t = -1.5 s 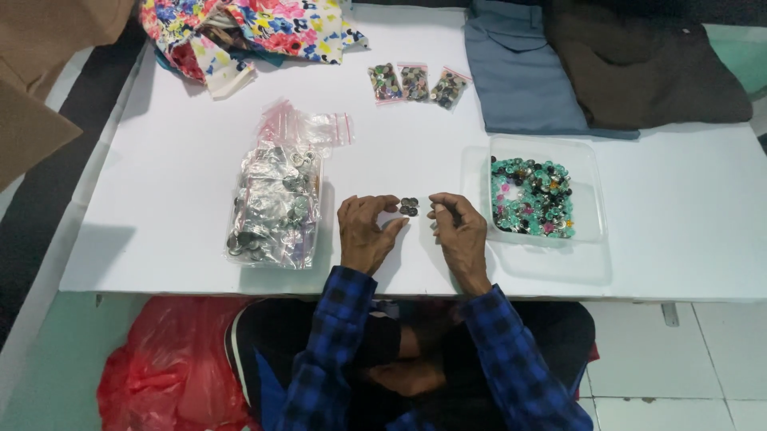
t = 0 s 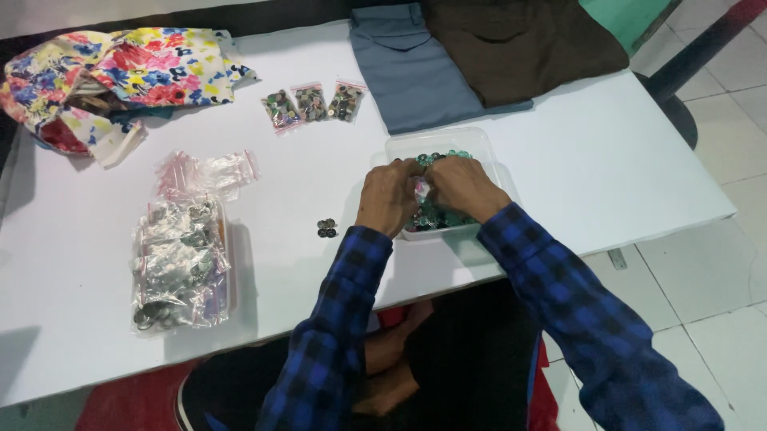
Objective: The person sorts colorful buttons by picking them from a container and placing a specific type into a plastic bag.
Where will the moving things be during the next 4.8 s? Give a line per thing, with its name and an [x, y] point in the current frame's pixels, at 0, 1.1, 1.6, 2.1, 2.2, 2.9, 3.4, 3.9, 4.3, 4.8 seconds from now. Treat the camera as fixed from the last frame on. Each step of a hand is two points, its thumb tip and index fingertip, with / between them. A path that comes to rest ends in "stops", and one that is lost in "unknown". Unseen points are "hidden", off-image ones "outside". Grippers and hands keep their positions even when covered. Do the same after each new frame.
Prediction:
dark round button: hidden hidden hidden hidden hidden hidden hidden hidden [339, 217] [312, 246]
dark round button: hidden hidden hidden hidden hidden hidden hidden hidden [349, 224] [321, 245]
left hand: [411, 182]/[423, 173] [425, 187]/[427, 179] [419, 183]/[427, 180] [414, 184]/[423, 179] [414, 183]/[423, 179] [420, 182]/[425, 184] [421, 183]/[426, 185] [413, 178]/[419, 176] [337, 220]/[336, 216] [306, 249]/[310, 247]
right hand: [435, 190]/[438, 185] [438, 177]/[433, 172] [449, 188]/[438, 197] [460, 173]/[455, 171] [458, 169]/[452, 165] [444, 182]/[439, 175] [431, 189]/[425, 176] [428, 179]/[421, 170] [354, 228]/[353, 227] [324, 247]/[323, 243]

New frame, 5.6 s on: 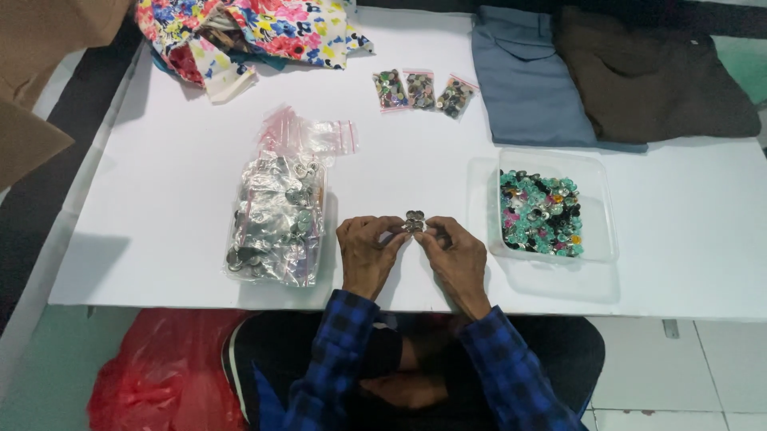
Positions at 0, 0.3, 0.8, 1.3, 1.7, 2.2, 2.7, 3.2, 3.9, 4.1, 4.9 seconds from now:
left hand: [409, 236]/[402, 226] [410, 235]/[403, 227] [409, 236]/[402, 226] [408, 234]/[401, 228] [405, 231]/[402, 228] [403, 231]/[401, 226] [406, 229]/[404, 221] [407, 232]/[404, 224] [408, 240]/[400, 226] [438, 236]/[437, 225] [510, 210]/[525, 203]
right hand: [419, 237]/[428, 225] [419, 238]/[427, 225] [420, 237]/[428, 224] [422, 234]/[428, 223] [421, 233]/[427, 223] [422, 232]/[428, 222] [422, 232]/[429, 222] [424, 233]/[431, 223] [427, 235]/[433, 225] [453, 239]/[450, 226] [574, 205]/[564, 202]

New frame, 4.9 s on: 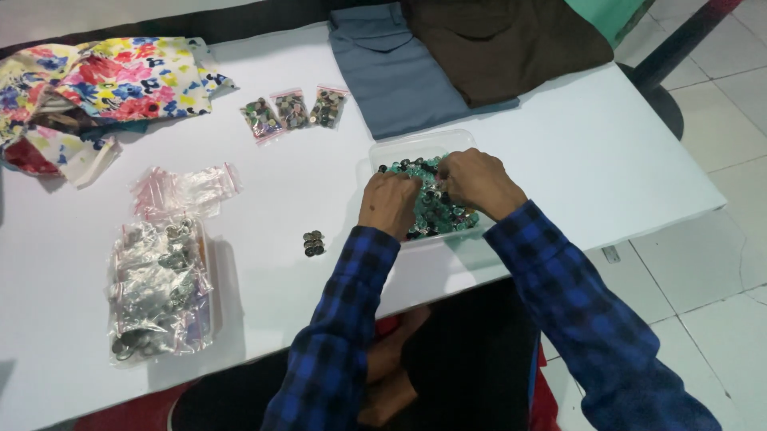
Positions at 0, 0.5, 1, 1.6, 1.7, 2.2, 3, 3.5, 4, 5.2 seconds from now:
left hand: [402, 202]/[415, 191] [403, 196]/[418, 183] [395, 193]/[413, 161] [394, 193]/[412, 160] [394, 191]/[412, 162] [397, 182]/[411, 160] [415, 188]/[419, 187] [403, 176]/[404, 164] [402, 180]/[403, 175] [400, 180]/[398, 175]
right hand: [453, 181]/[446, 180] [438, 172]/[433, 168] [428, 166]/[423, 167] [429, 170]/[422, 168] [428, 177]/[422, 175] [426, 177]/[423, 180] [428, 183]/[418, 184] [435, 171]/[421, 166] [432, 176]/[421, 170] [425, 165]/[423, 162]

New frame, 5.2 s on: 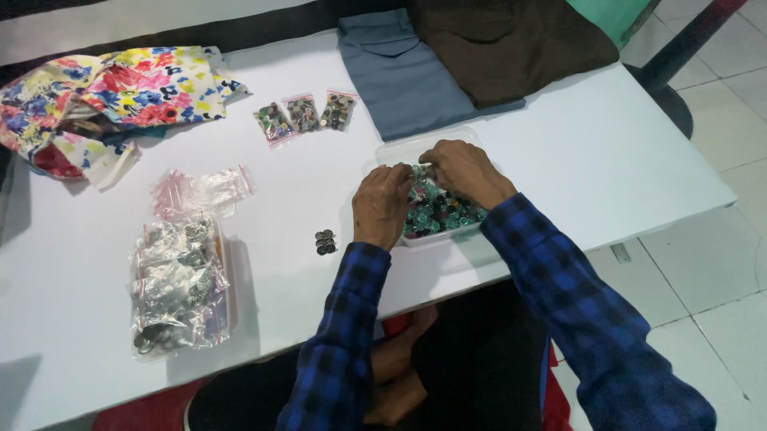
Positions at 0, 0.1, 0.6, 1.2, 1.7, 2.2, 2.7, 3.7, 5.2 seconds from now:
dark round button: hidden hidden hidden hidden hidden [338, 240] [310, 268] [303, 264] hidden
dark round button: hidden hidden hidden hidden hidden [344, 223] [321, 264] [315, 262] hidden
left hand: [409, 183]/[407, 177] [409, 182]/[409, 176] [410, 181]/[407, 175] [413, 180]/[412, 174] [416, 178]/[418, 174] [342, 243]/[340, 237] [309, 272]/[311, 267] [308, 269]/[297, 262] [263, 243]/[247, 220]
right hand: [433, 168]/[432, 165] [435, 172]/[430, 171] [432, 177]/[435, 169] [425, 170]/[417, 170] [420, 162]/[409, 160] [357, 222]/[344, 215] [328, 263]/[324, 259] [322, 260]/[321, 251] [256, 201]/[250, 196]

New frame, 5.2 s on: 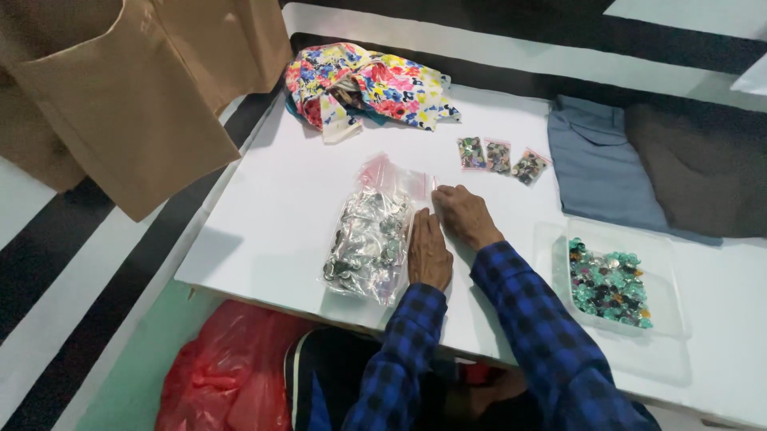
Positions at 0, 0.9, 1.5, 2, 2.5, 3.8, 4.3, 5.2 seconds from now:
small clear zip bag: [419, 190] [445, 194] [495, 242] [508, 243] [514, 250] [519, 259] [515, 267] [513, 280]
left hand: [438, 244]/[437, 220] [444, 229]/[436, 209] [495, 241]/[485, 228] [512, 244]/[491, 229] [528, 252]/[508, 247] [526, 261]/[514, 251] [510, 259]/[512, 264] [501, 289]/[504, 282]
right hand: [440, 207]/[435, 201] [467, 189]/[466, 190] [514, 229]/[503, 216] [531, 252]/[519, 244] [533, 252]/[527, 252] [536, 270]/[521, 268] [540, 275]/[523, 272] [537, 290]/[528, 290]

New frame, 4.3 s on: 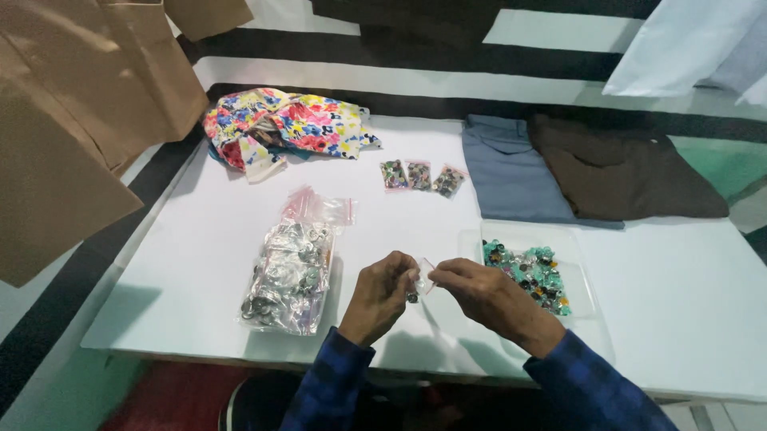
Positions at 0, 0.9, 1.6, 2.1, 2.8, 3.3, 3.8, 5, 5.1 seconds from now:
small clear zip bag: [422, 277] [423, 290] [412, 284] [393, 275] [376, 270] [380, 270] [377, 267] [380, 270] [383, 271]
small bunch of dark buttons: hidden hidden hidden hidden [407, 281] [413, 274] [401, 284] [395, 259] [392, 259]
left hand: [416, 270]/[419, 275] [416, 300]/[417, 293] [406, 287]/[399, 285] [380, 279]/[383, 274] [368, 270]/[370, 259] [372, 269]/[373, 261] [365, 262]/[368, 260] [371, 266]/[372, 263] [375, 269]/[375, 265]
right hand: [445, 281]/[430, 281] [442, 295]/[435, 297] [431, 289]/[427, 291] [416, 280]/[406, 272] [418, 277]/[409, 280] [417, 276]/[413, 274] [407, 286]/[403, 286] [396, 261]/[390, 253] [394, 261]/[388, 255]

